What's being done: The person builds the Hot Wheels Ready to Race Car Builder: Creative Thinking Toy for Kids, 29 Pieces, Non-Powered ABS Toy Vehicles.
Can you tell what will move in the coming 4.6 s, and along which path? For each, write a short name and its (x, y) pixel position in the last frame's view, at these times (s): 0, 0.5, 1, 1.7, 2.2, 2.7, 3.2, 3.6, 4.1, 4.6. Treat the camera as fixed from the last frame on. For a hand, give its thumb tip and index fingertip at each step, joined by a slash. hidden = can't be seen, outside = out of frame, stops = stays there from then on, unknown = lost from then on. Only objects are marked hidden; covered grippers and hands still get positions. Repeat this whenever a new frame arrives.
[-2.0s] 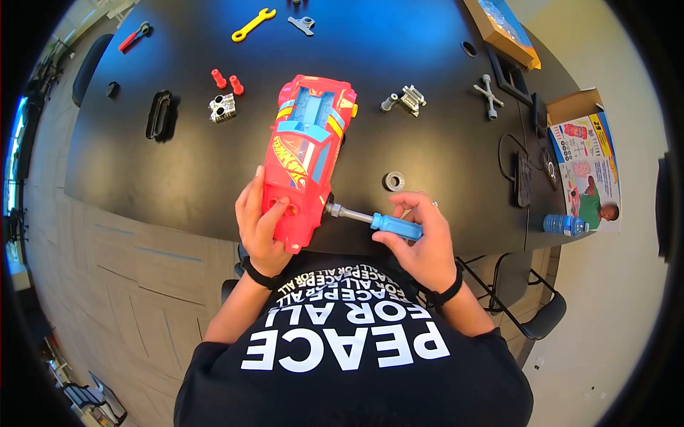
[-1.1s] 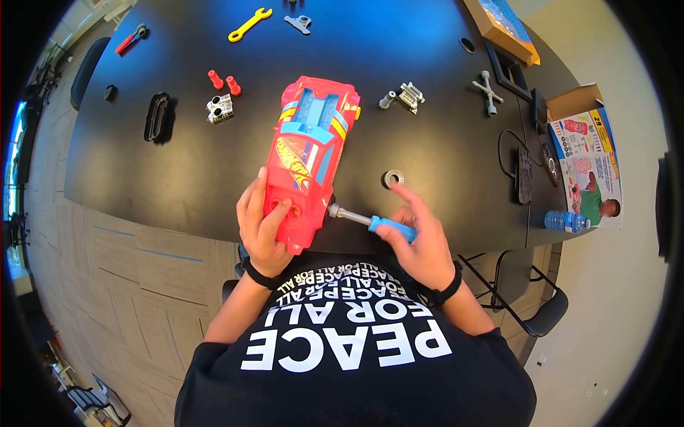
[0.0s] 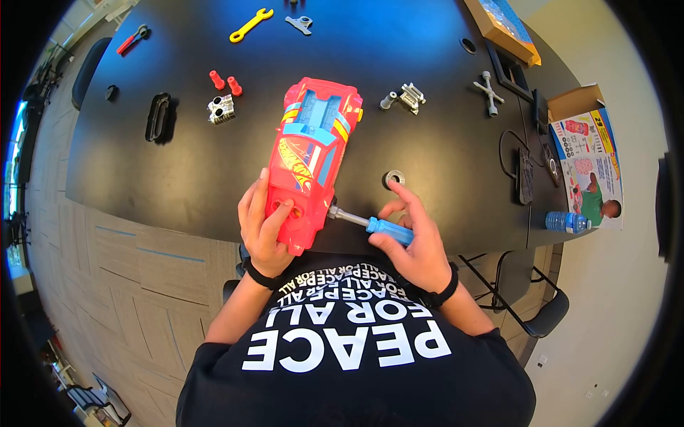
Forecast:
red toy car: (310, 161) (289, 157) (313, 187) (330, 234) (333, 222) stops
blue-handled screwdriver: (376, 225) (401, 214) (406, 183) (346, 139) (448, 231) (442, 235) (418, 187) (470, 200) (447, 233) (446, 234)
black toy tire: hidden (333, 138) (333, 138) (376, 178) (414, 216) (407, 215) (397, 218) (396, 218) (403, 216) (402, 216)
gray wheel rim ring: (394, 179) (394, 179) (394, 179) (394, 179) (394, 179) (394, 179) (394, 179) (418, 191) (393, 220) (393, 219)
gray toy bolt: (332, 211) (301, 212) (268, 237) (299, 258) (293, 247) (291, 247) (288, 247) stops
left hand: (306, 211)/(289, 196) (301, 210)/(262, 188) (279, 227)/(256, 199) (291, 262)/(293, 219) (298, 248)/(291, 209) unknown
right hand: (374, 229)/(389, 185) (387, 222)/(393, 200) (396, 189)/(402, 168) (342, 144)/(332, 116) (409, 239)/(415, 202) (403, 231)/(417, 191) (406, 191)/(401, 166) (431, 204)/(434, 174) (407, 240)/(411, 202) (408, 238)/(409, 201)

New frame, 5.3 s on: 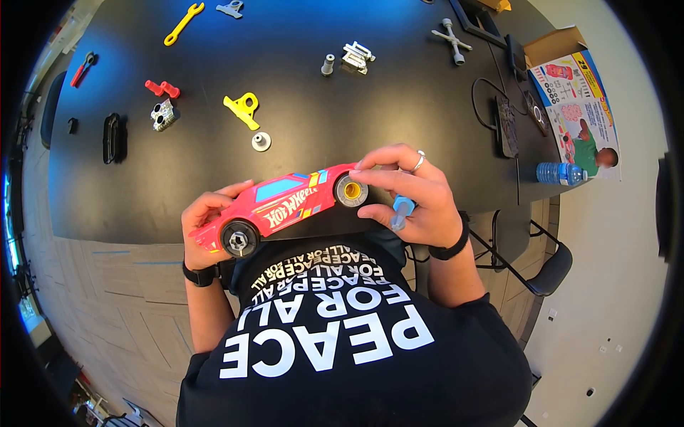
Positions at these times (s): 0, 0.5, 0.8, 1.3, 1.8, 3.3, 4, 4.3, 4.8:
red toy car: (283, 205) (285, 206) (285, 205) (278, 193) (273, 181) (294, 191) stops
blue-handled screwdriver: (403, 209) (346, 105) (370, 82) (428, 168) (418, 163) (393, 196) (391, 194) stops
black toy tire: (349, 190) (353, 191) (353, 188) (346, 167) (333, 145) hidden hidden hidden hidden
gray wheel rim ring: (352, 191) (354, 192) (355, 189) (348, 168) (335, 146) hidden hidden hidden hidden
gray toy bolt: (327, 64) (327, 64) (345, 81) (365, 169) (339, 148) (355, 172) (358, 169) (354, 169) (352, 166)
gray toy bolt: (238, 241) (246, 239) (250, 238) (251, 237) (265, 234) (293, 247) (294, 246) stops
left hand: (250, 240)/(235, 201) (249, 243)/(233, 204) (250, 242)/(234, 203) (251, 237)/(230, 196) (249, 229)/(224, 198) (267, 235)/(254, 214) unknown
right hand: (361, 213)/(356, 173) (335, 107)/(326, 74) (344, 90)/(342, 67) (382, 173)/(365, 159) (403, 175)/(409, 129) (389, 196)/(399, 168) (388, 193)/(403, 160) (393, 190)/(400, 165) (381, 191)/(379, 185)

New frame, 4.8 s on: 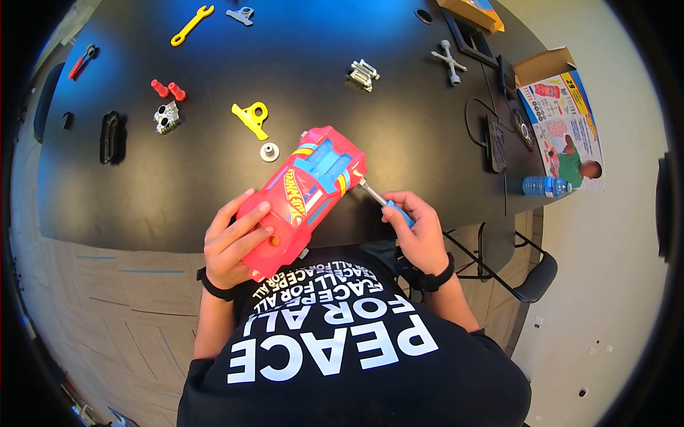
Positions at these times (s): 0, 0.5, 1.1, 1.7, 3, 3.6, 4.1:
red toy car: (302, 199) (311, 197) (294, 198) (268, 201) (279, 188) (285, 190) (285, 190)
blue-handled screwdriver: (390, 206) (426, 189) (389, 193) (385, 192) (347, 177) (394, 179) (395, 183)
gray toy bolt: (303, 253) (310, 250) (265, 239) hidden hidden (257, 233) (257, 233)
chrome engine piece with pipes: (362, 74) (362, 74) (362, 74) (362, 74) (325, 187) (338, 183) (338, 183)
chrome engine piece with two holes: (167, 117) (167, 117) (167, 117) (167, 117) (167, 117) (166, 119) (187, 143)
left hand: (277, 241)/(269, 224) (281, 241)/(285, 217) (243, 232)/(236, 198) (247, 245)/(219, 196) (284, 215)/(286, 186) (165, 136)/(160, 106) (187, 159)/(178, 129)
right hand: (385, 205)/(383, 199) (402, 181)/(411, 191) (365, 199)/(374, 175) (365, 190)/(372, 184) (331, 187)/(336, 173) (370, 178)/(373, 167) (370, 181)/(373, 171)

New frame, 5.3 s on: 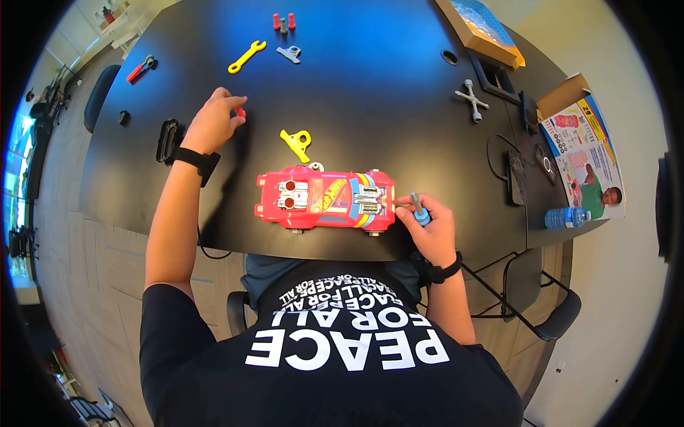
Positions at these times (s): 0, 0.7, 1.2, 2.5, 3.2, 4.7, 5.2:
red toy car: (325, 200) (325, 200) (322, 202) (319, 217) (315, 220) (324, 201) (324, 201)
blue-handled screwdriver: (420, 212) (418, 183) (337, 151) (302, 168) (280, 179) (405, 193) (377, 183)
red toy screw: (239, 111) (253, 159) hidden hidden hidden (292, 191) (292, 191)
red toy screw: (218, 107) (218, 107) (218, 107) (218, 107) (218, 107) hidden (279, 194)
left hand: (242, 114)/(245, 95) (262, 162)/(261, 149) (298, 186)/(292, 172) (294, 194)/(298, 180) (293, 200)/(300, 186) (214, 107)/(213, 95) (271, 192)/(288, 174)
right hand: (397, 207)/(403, 199) (410, 191)/(414, 168) (348, 160)/(350, 120) (287, 176)/(296, 145) (281, 195)/(294, 169) (406, 190)/(418, 166) (373, 183)/(384, 155)

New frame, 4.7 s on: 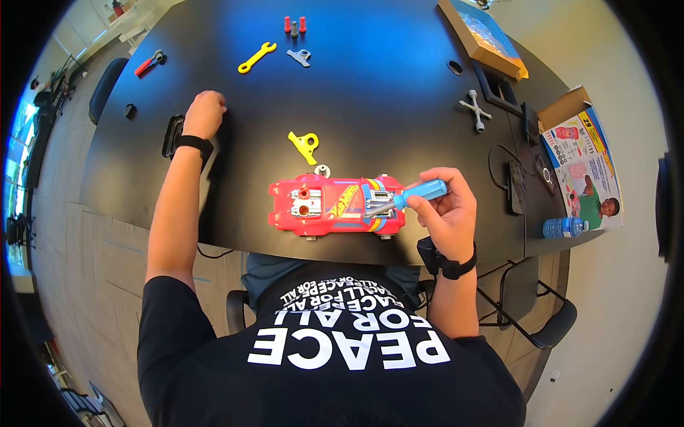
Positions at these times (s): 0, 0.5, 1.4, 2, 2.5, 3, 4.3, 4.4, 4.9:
blue-handled screwdriver: (408, 197) (382, 187) (360, 197) (346, 186) (363, 269) (372, 327) (412, 248) (413, 234) (410, 216)
left hand: (222, 105)/(222, 93) (278, 191)/(295, 174) (278, 250)/(274, 235) (314, 282)/(312, 269) (312, 295)/(320, 300) (301, 306)/(302, 310) (238, 229)/(254, 222) (241, 225)/(256, 220) (241, 231)/(258, 227)
right hand: (409, 195)/(421, 172) (379, 186)/(390, 160) (366, 192)/(375, 174) (348, 180)/(357, 159) (372, 269)/(385, 244) (382, 336)/(401, 309) (424, 244)/(441, 223) (425, 230)/(441, 209) (422, 212)/(439, 188)

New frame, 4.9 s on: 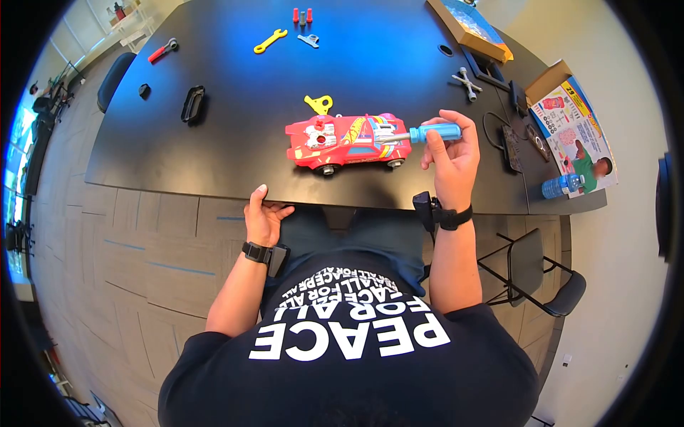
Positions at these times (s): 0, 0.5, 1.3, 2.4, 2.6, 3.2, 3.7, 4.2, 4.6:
red toy car: (347, 142) (347, 142) (347, 142) (351, 143) (350, 146) (347, 144) (321, 154) (329, 161) (321, 154)
blue-handled screwdriver: (421, 133) (421, 114) (413, 126) (358, 75) (352, 80) (308, 123) (314, 121) (319, 118) (323, 117)
left hand: (260, 182)/(276, 182) (280, 195)/(277, 188) (293, 15)/(293, 13) (316, 135)/(326, 118) (323, 144)/(327, 128) (323, 143)/(318, 123) (325, 138)/(321, 121) (324, 144)/(329, 132) (328, 148)/(331, 133)
right hand: (431, 127)/(442, 110) (426, 110)/(437, 92) (415, 128)/(424, 112) (356, 80)/(353, 54) (352, 86)/(345, 60) (335, 126)/(313, 120) (339, 113)/(328, 103) (331, 125)/(340, 106) (331, 119)/(334, 104)

